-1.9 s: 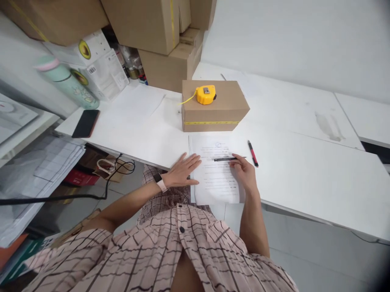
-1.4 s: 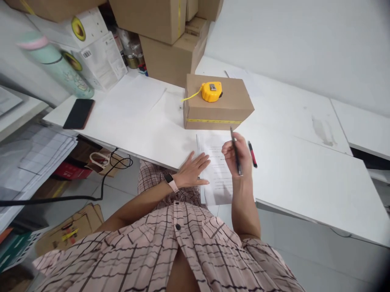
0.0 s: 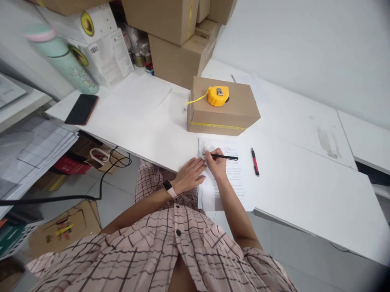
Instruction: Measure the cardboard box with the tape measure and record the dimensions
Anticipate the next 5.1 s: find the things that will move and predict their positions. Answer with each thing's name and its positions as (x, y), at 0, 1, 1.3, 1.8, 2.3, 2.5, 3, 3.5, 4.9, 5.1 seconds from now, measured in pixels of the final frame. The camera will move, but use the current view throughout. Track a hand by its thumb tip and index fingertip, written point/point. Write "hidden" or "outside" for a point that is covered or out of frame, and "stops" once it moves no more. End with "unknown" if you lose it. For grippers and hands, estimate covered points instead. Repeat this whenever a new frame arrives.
black pen: (222, 157) (222, 156) (221, 155) (222, 155) (222, 155) (222, 155) (222, 154) (222, 155) (232, 160) (228, 165)
right hand: (206, 151)/(210, 156) (208, 152)/(211, 158) (208, 152)/(211, 158) (209, 152)/(212, 157) (209, 153)/(211, 157) (209, 153)/(212, 157) (209, 153)/(212, 157) (210, 152)/(213, 156) (225, 151)/(225, 152) (234, 161)/(229, 155)

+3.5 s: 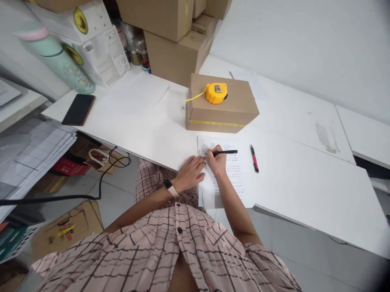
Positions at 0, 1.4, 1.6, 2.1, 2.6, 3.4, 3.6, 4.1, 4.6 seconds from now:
yellow tape measure: (216, 92) (216, 92) (216, 92) (219, 92) (235, 98) (169, 84) (181, 86) (185, 90) (226, 134)
black pen: (222, 152) (231, 158) (228, 162) (223, 163) (227, 162) stops
left hand: (205, 174)/(207, 165) (203, 174)/(206, 166) (199, 174)/(202, 167) (222, 102)/(221, 78) (249, 92)/(239, 82) (174, 76)/(169, 77) (185, 77)/(180, 79) (193, 90)/(189, 83) (236, 119)/(234, 131)
right hand: (209, 150)/(213, 154) (225, 149)/(224, 150) (234, 159)/(229, 153) (234, 159)/(231, 152) (269, 96)/(252, 101) (252, 92)/(254, 97) (250, 93)/(246, 102) (262, 85)/(262, 95) unknown

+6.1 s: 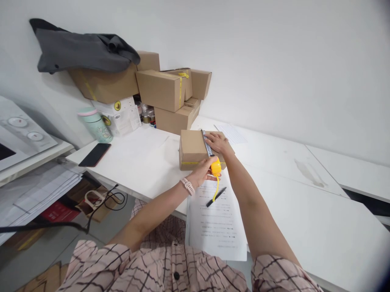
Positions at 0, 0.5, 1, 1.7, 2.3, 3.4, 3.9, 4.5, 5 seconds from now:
yellow tape measure: (216, 167) (186, 164) (181, 137) (199, 175) (200, 179) (179, 214) (187, 234) (178, 182) (172, 179)
cardboard box with yellow tape stripe: (201, 150) (205, 151) (208, 148) (206, 139) (205, 140) (201, 154) stops
left hand: (220, 156)/(218, 163) (192, 162)/(185, 157) (186, 131)/(183, 132) (205, 171)/(203, 170) (206, 178)/(204, 172) (182, 219)/(184, 202) (190, 254)/(194, 214) (179, 189)/(179, 171) (191, 210)/(194, 199)
right hand: (206, 139)/(205, 135) (233, 142)/(231, 144) (229, 129)/(228, 138) (217, 120)/(224, 129) (213, 123)/(223, 132) (217, 149)/(220, 151) (230, 180)/(223, 191) (216, 193)/(222, 190) (214, 196)/(214, 189)

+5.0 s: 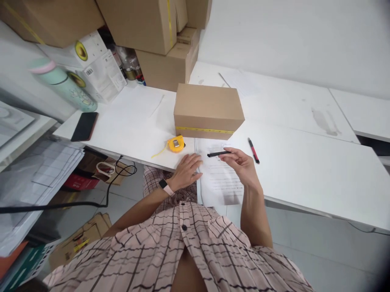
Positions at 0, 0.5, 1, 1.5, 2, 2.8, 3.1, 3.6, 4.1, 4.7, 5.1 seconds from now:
black pen: (219, 153) (211, 154) (217, 148) (215, 152) (214, 151) (215, 151) (215, 151) (217, 151) (216, 150) (216, 150) (225, 154)
right hand: (225, 158)/(223, 150) (204, 144)/(199, 148) (202, 148)/(204, 153) (202, 150)/(206, 154) (202, 151)/(206, 154) (203, 151)/(207, 154) (203, 151)/(207, 154) (204, 151)/(208, 154) (204, 152)/(208, 154) (205, 151)/(208, 153) (216, 149)/(217, 152)

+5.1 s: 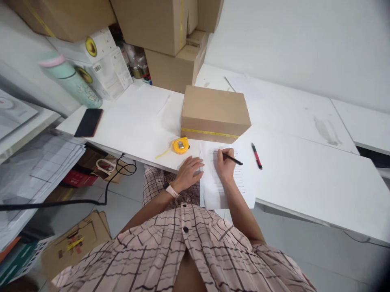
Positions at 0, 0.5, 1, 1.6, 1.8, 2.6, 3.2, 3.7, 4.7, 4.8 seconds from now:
yellow tape measure: (181, 146) (186, 150) (201, 148) (163, 92) (162, 92) (173, 117) (219, 159) (214, 158) (209, 149) (205, 157)
black pen: (230, 157) (219, 160) (231, 162) stops
cardboard box with yellow tape stripe: (214, 114) (214, 114) (214, 114) (214, 114) (214, 114) (214, 114) (214, 114) (214, 114) (212, 106) (212, 106)
left hand: (202, 170)/(204, 165) (190, 156)/(187, 143) (205, 153)/(204, 138) (166, 84)/(163, 87) (166, 86)/(163, 89) (177, 115)/(181, 112) (222, 148)/(228, 152) (219, 151)/(219, 148) (215, 148)/(213, 139) (212, 157)/(210, 149)
right hand: (221, 152)/(222, 155) (226, 153)/(222, 148) (215, 139)/(213, 150) (250, 99)/(251, 110) (244, 103)/(245, 112) (255, 91)/(254, 102) (223, 84)/(223, 93) (243, 69)/(232, 81) (247, 84)/(240, 88) (247, 85)/(240, 88)

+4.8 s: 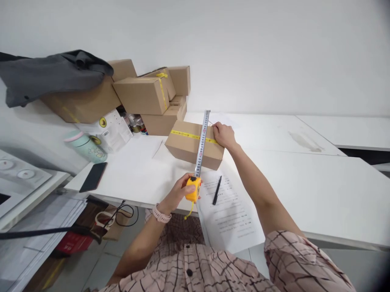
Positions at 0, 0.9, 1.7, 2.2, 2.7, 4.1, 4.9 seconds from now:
yellow tape measure: (193, 189) (181, 202) (173, 210) (186, 227) (183, 193) (200, 136) (196, 136)
black pen: (217, 190) (217, 190) (217, 190) (217, 190) (217, 190) (217, 190) (215, 176)
cardboard box with yellow tape stripe: (195, 144) (195, 144) (189, 152) (207, 139) stops
printed paper sheets: (229, 207) (229, 207) (229, 207) (229, 207) (229, 207) (219, 192) (216, 191)
left hand: (197, 187)/(197, 180) (182, 199)/(188, 192) (175, 216)/(177, 198) (190, 242)/(193, 218) (188, 201)/(176, 176) (206, 146)/(204, 133) (207, 202)/(207, 193)
right hand: (215, 126)/(212, 128) (208, 129)/(203, 126) (195, 150)/(198, 136) (215, 146)/(207, 150) (199, 186)/(200, 193) (210, 194)/(207, 186) (222, 180)/(214, 173)

